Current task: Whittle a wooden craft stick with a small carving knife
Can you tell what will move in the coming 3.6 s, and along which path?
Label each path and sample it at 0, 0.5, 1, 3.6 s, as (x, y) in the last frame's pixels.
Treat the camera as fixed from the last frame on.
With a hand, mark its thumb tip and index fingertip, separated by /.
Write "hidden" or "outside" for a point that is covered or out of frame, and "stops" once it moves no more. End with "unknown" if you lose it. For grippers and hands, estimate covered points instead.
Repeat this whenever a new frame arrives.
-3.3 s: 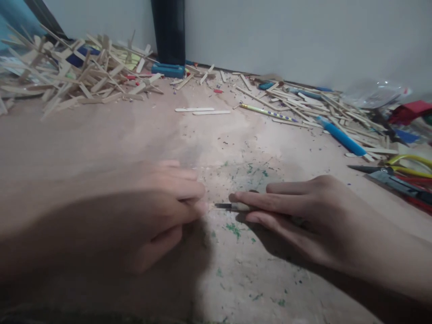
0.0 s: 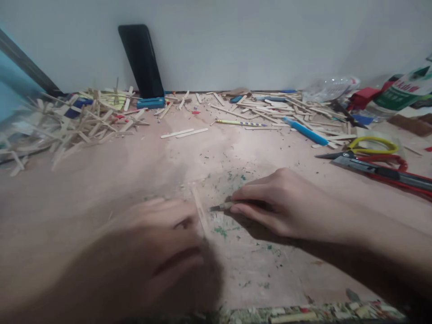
small carving knife: (227, 207) (228, 201) (226, 213) (223, 224)
wooden craft stick: (200, 212) (208, 216) hidden (211, 221)
left hand: (194, 229)/(189, 242) (183, 216)/(195, 226) unknown
right hand: (231, 206)/(245, 221) (232, 201)/(234, 213) (231, 210)/(243, 227) (232, 228)/(238, 234)

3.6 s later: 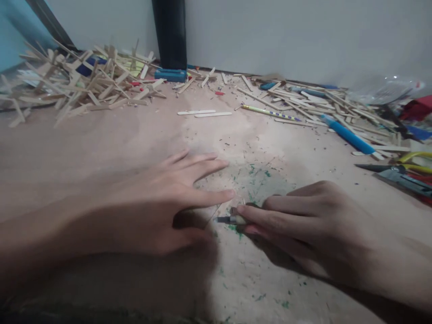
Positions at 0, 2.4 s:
left hand: (202, 232)/(234, 197) (207, 204)/(203, 212)

